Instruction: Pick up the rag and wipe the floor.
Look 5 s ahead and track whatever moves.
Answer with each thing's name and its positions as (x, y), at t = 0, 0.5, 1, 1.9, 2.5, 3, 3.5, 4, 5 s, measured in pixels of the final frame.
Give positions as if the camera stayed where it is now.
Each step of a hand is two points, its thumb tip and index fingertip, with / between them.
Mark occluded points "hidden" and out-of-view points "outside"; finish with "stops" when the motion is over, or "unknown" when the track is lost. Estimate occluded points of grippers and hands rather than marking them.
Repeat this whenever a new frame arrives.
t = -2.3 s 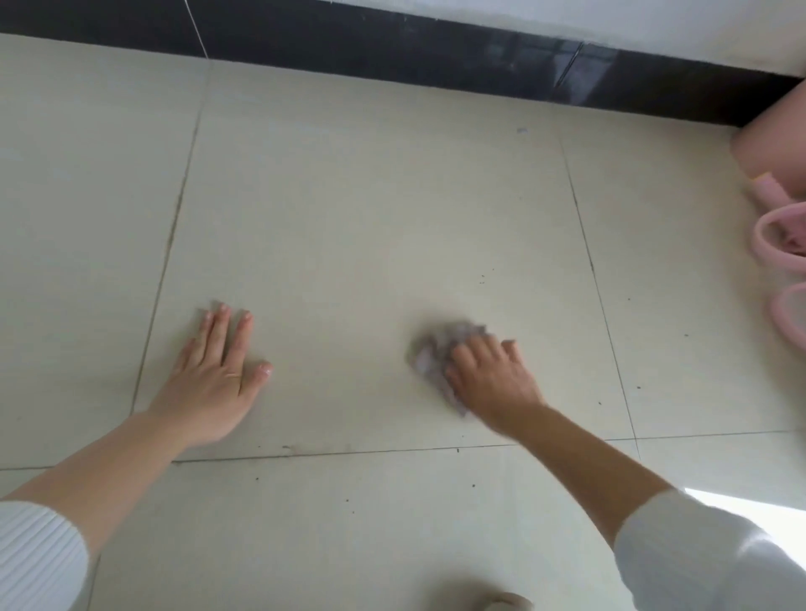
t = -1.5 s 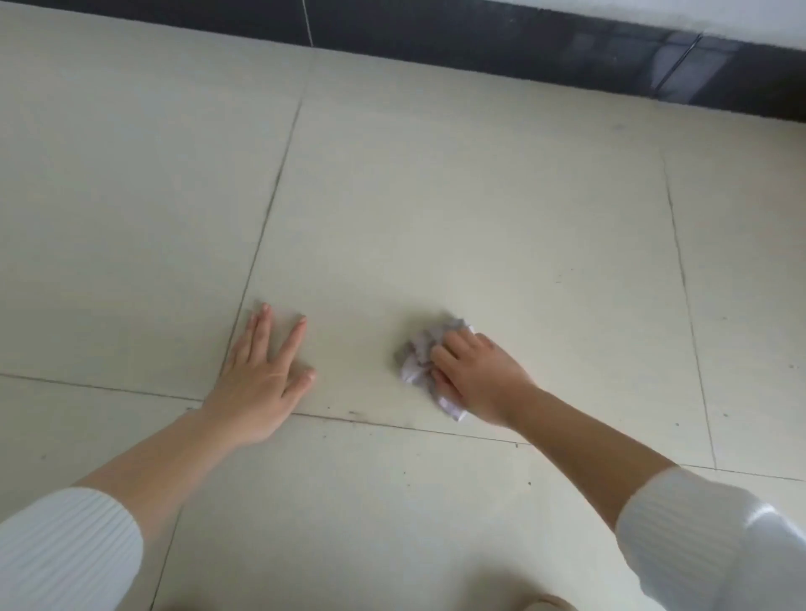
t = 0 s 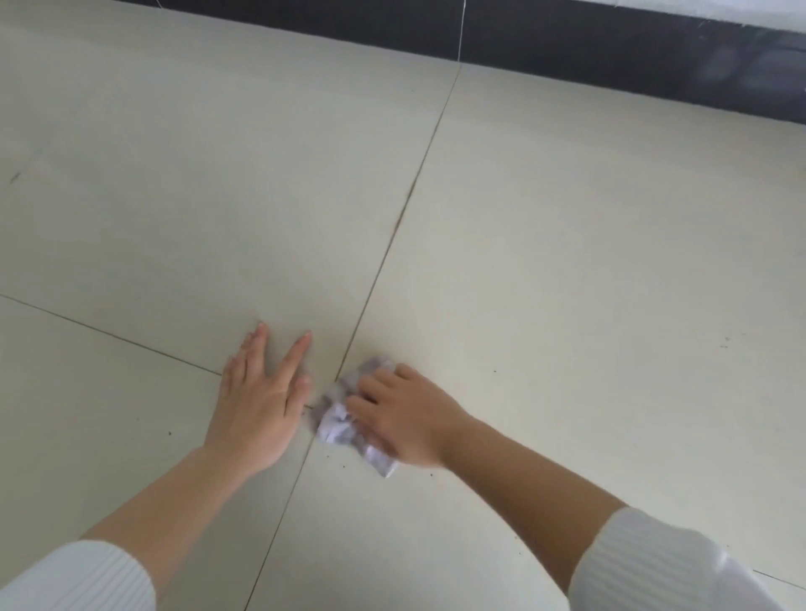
gray and lavender checked rag: (346, 412) (476, 321) (620, 220) (558, 250) (401, 179) (566, 132) (386, 181) (455, 190) (308, 189)
left hand: (302, 372)/(302, 333) (355, 306)/(333, 262) (377, 233)/(355, 194) (371, 232)/(357, 200) (371, 232)/(356, 197) (371, 232)/(356, 200) (371, 234)/(357, 203) (353, 221)/(355, 188) (270, 236)/(254, 206)
right hand: (370, 441)/(366, 417) (482, 331)/(486, 330) (636, 212)/(652, 210) (565, 246)/(577, 236) (410, 194)/(407, 166) (574, 129)/(595, 120) (397, 199)/(385, 175) (446, 213)/(464, 176) (310, 209)/(308, 170)

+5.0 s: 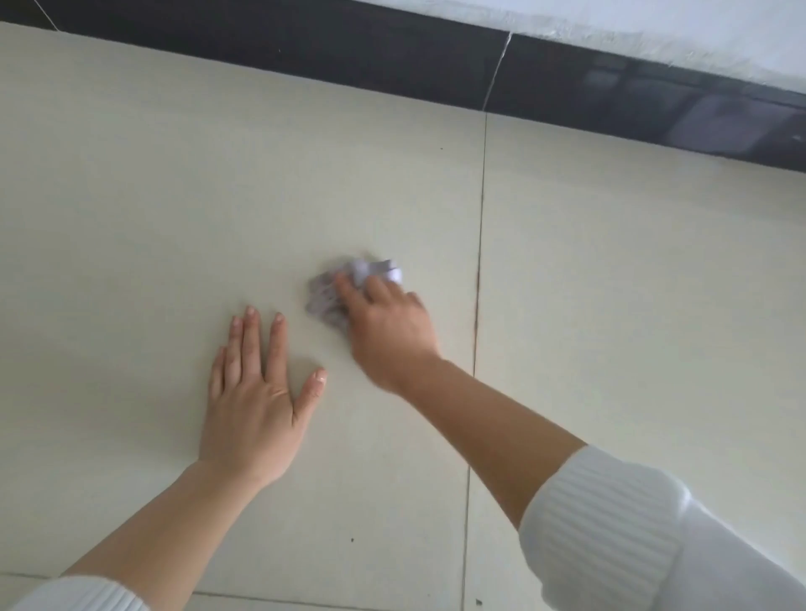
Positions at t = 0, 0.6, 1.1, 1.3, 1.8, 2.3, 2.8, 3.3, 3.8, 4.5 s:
gray and lavender checked rag: (346, 290) (597, 344) (460, 483) (635, 442) outside outside outside outside (449, 490) (312, 492)
left hand: (316, 368)/(272, 320) (319, 370)/(274, 317) (332, 383)/(274, 313) (331, 394)/(279, 315) (289, 594)/(252, 481) outside/(217, 534) outside/(164, 576) outside/(72, 578) (121, 607)/(87, 528) (76, 490)/(48, 436)
right hand: (354, 315)/(344, 265) (595, 391)/(618, 325) (492, 553)/(459, 464) (644, 475)/(654, 406) outside outside/(654, 590) outside outside/(257, 602) (460, 521)/(474, 458) (338, 528)/(325, 468)

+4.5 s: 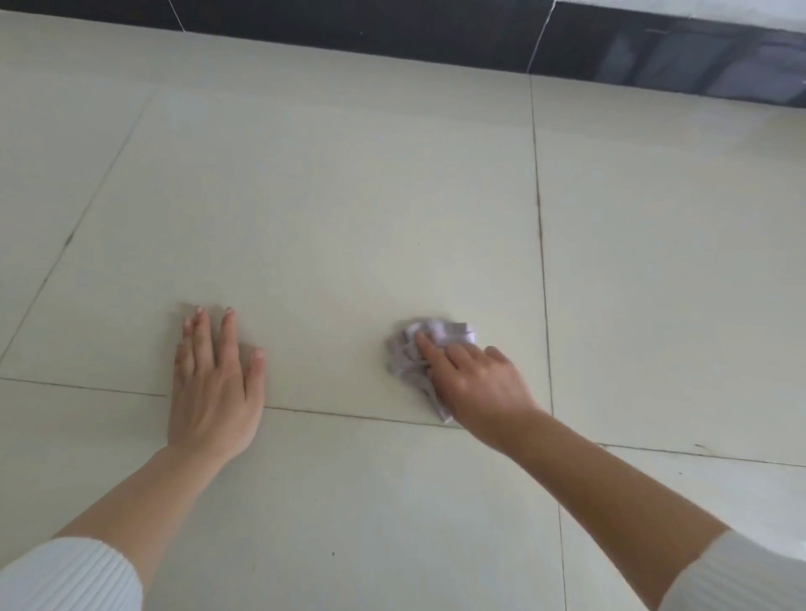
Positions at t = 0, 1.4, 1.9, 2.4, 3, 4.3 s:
gray and lavender checked rag: (423, 355) (439, 179) (505, 154) (304, 179) (450, 154) (474, 295)
left hand: (253, 347)/(224, 314) (292, 233)/(269, 208) (291, 233)/(269, 208) (292, 233)/(269, 208) (293, 234)/(271, 208) (198, 430)/(143, 376)
right hand: (448, 378)/(430, 340) (439, 184)/(442, 162) (512, 157)/(524, 145) (320, 191)/(297, 169) (446, 162)/(436, 138) (459, 300)/(470, 263)

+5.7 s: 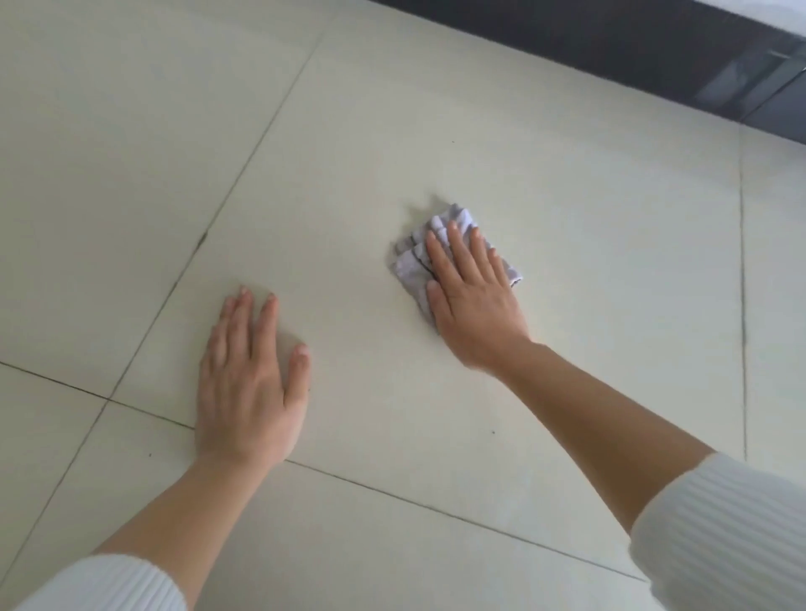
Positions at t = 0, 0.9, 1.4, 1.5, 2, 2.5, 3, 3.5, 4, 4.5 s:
gray and lavender checked rag: (443, 261) (393, 168) (472, 327) (544, 379) (644, 492) (332, 457) (670, 564) (276, 487) (375, 568) outside
left hand: (296, 347)/(263, 302) (296, 347)/(265, 301) (300, 350)/(268, 302) (301, 352)/(270, 301) (305, 346)/(271, 297) (226, 455)/(196, 374) (161, 475)/(147, 381) (91, 492)/(113, 370) (98, 462)/(83, 367) (256, 492)/(260, 402)
right hand: (434, 278)/(435, 233) (381, 184)/(379, 143) (465, 348)/(472, 298) (532, 393)/(555, 346) (635, 501)/(661, 450) (310, 503)/(307, 437) (633, 557)/(681, 531) (229, 525)/(263, 454) outside/(376, 539) outside/(429, 573)

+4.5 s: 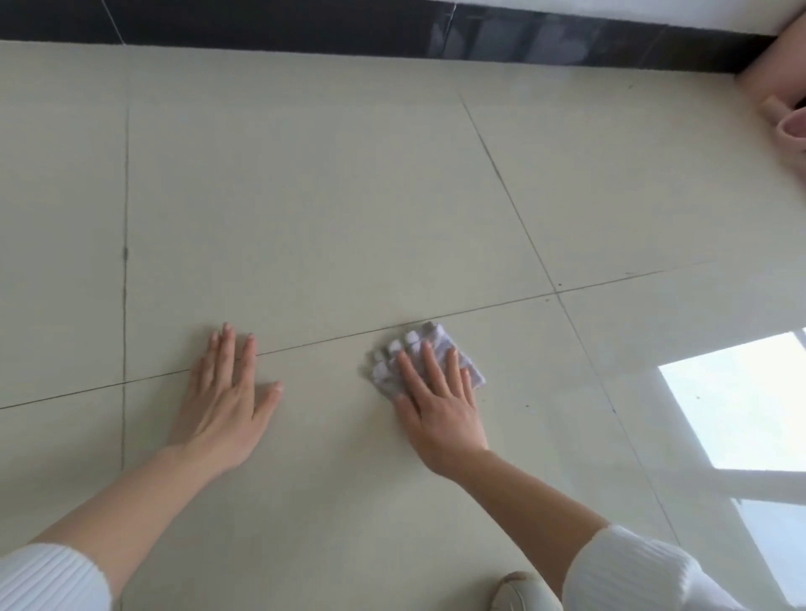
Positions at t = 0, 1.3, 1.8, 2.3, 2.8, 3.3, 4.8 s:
gray and lavender checked rag: (422, 362) (505, 303) (336, 376) (195, 393) (410, 304) (211, 497) (39, 324)
left hand: (275, 375)/(242, 331) (243, 404)/(216, 355) (174, 409)/(135, 365) (87, 451)/(26, 409) (92, 453)/(37, 410) (90, 447)/(35, 411) outside
right hand: (401, 390)/(399, 347) (496, 314)/(506, 286) (362, 397)/(338, 371) (235, 416)/(200, 384) (431, 336)/(410, 290) (242, 512)/(203, 500) (90, 347)/(31, 315)

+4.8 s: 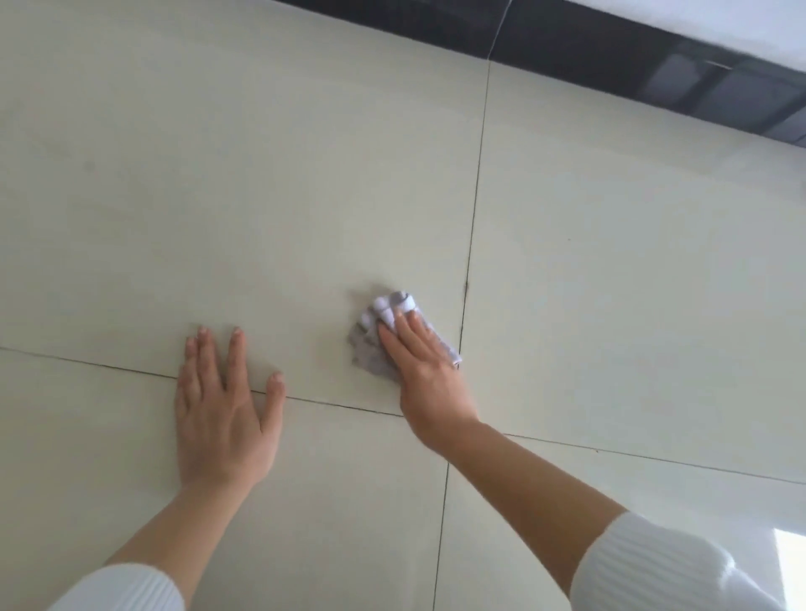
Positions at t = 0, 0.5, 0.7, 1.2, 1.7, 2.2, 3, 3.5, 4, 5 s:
gray and lavender checked rag: (392, 334) (511, 306) (590, 272) (380, 327) (492, 131) (400, 185) (376, 208) (412, 215) (420, 269) (465, 276)
left hand: (273, 376)/(232, 335) (276, 373)/(236, 339) (306, 304)/(272, 268) (314, 295)/(279, 263) (331, 281)/(271, 240) (338, 267)/(273, 237) (335, 268)/(275, 237) (329, 290)/(278, 244) (216, 351)/(154, 308) (213, 357)/(186, 293)
right hand: (425, 373)/(387, 324) (530, 342)/(521, 282) (584, 291)/(600, 257) (428, 352)/(373, 316) (493, 157)/(494, 119) (443, 197)/(405, 182) (420, 225)/(378, 203) (442, 251)/(414, 208) (463, 301)/(422, 261) (475, 291)/(464, 270)

